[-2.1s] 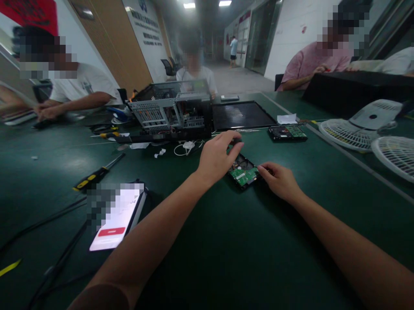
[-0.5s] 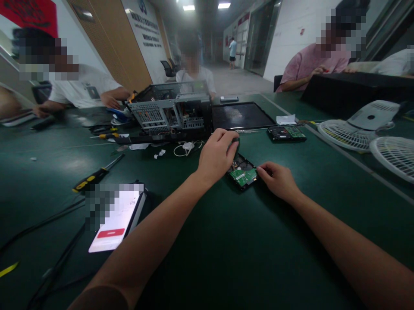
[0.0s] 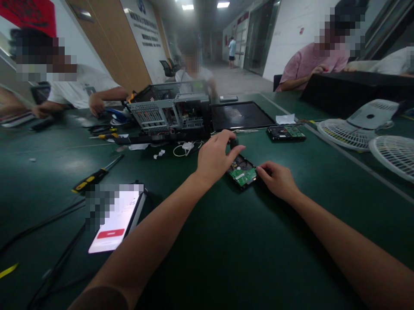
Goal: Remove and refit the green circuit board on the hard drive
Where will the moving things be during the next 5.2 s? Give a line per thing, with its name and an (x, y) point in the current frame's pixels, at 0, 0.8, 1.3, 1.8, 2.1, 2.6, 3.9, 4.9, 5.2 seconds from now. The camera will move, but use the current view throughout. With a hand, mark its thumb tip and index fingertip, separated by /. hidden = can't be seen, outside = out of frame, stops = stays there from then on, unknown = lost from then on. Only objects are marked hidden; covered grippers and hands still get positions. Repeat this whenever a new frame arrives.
left hand: (242, 147)/(236, 139) (238, 145)/(239, 138) (241, 146)/(236, 140) (232, 143)/(239, 137) (239, 146)/(234, 139) (234, 144)/(236, 137) (237, 145)/(238, 140) (237, 143)/(239, 138) (244, 148)/(235, 141)

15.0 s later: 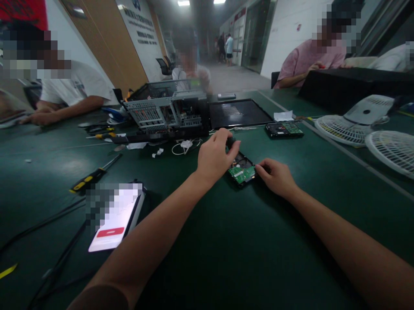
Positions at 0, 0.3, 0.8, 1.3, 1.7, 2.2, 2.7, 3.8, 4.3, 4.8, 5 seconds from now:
black hard drive: (241, 168) (241, 168) (241, 168) (241, 168) (241, 168) (236, 171) (235, 172) (261, 175) (273, 166) (332, 143) (333, 142)
green circuit board: (243, 174) (243, 174) (243, 174) (243, 174) (243, 174) (237, 179) (234, 183) hidden hidden (319, 136) (320, 137)
screwdriver with dark green handle: (230, 143) (229, 143) (232, 140) (234, 142) (226, 133) (225, 159) hidden hidden hidden (198, 183) (198, 182)
left hand: (236, 142)/(232, 138) (235, 142)/(232, 138) (234, 142)/(237, 134) (239, 145)/(240, 133) (228, 133)/(233, 122) (238, 160)/(221, 170) (251, 166)/(225, 158) (252, 194)/(276, 149) (258, 168)/(283, 131) (225, 165)/(221, 167) (224, 167)/(221, 167)
right hand: (257, 166)/(258, 170) (256, 166)/(258, 170) (256, 166)/(258, 170) (256, 166)/(257, 170) (257, 165)/(258, 171) (253, 171)/(258, 181) (255, 174)/(255, 181) (281, 152)/(252, 173) (287, 150)/(263, 160) (349, 131)/(324, 132) (351, 131)/(329, 131)

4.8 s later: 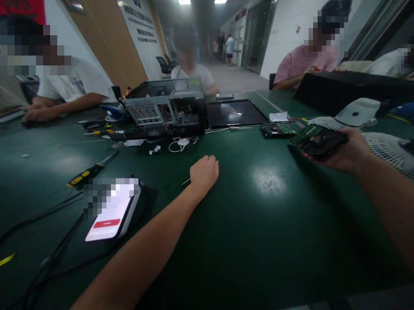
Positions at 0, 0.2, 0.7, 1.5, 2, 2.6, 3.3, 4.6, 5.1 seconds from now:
black hard drive: (322, 142) (322, 141) (322, 141) (314, 134) (257, 153) (235, 166) (240, 165) (237, 169) (236, 170)
green circuit board: (308, 135) (309, 136) (309, 135) (284, 146) stops
screwdriver with dark green handle: (193, 178) (193, 178) (193, 177) (197, 176) (196, 176) (210, 152) (266, 163) (302, 143) (296, 144)
left hand: (219, 161)/(216, 164) (218, 163)/(216, 164) (219, 164)/(218, 164) (226, 168)/(224, 166) (225, 167)/(223, 166) (212, 149)/(212, 148) (251, 173)/(236, 144) (234, 186)/(231, 152) (231, 187)/(231, 154)
right hand: (336, 131)/(314, 132) (338, 131)/(318, 131) (334, 135)/(320, 135) (324, 130)/(311, 129) (271, 145)/(259, 145) (247, 168)/(242, 182) (261, 165)/(260, 162) (294, 143)/(301, 143) (279, 147)/(296, 147)

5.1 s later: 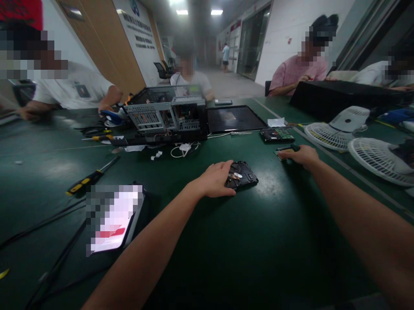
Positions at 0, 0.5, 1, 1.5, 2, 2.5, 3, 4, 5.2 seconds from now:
green circuit board: (285, 152) (284, 153) (283, 154) (270, 154) (254, 161) (247, 161) (243, 158) (247, 162) (251, 164)
screwdriver with dark green handle: (295, 149) (293, 150) (291, 150) (274, 161) (265, 164) (270, 162) (275, 163) (270, 164) (267, 164)
left hand: (236, 193)/(234, 160) (236, 193)/(234, 160) (236, 192)/(233, 160) (232, 195)/(230, 159) (247, 171)/(250, 159) (258, 182)/(250, 157) (241, 156)/(244, 156) (242, 163)/(243, 161) (244, 170)/(244, 164)

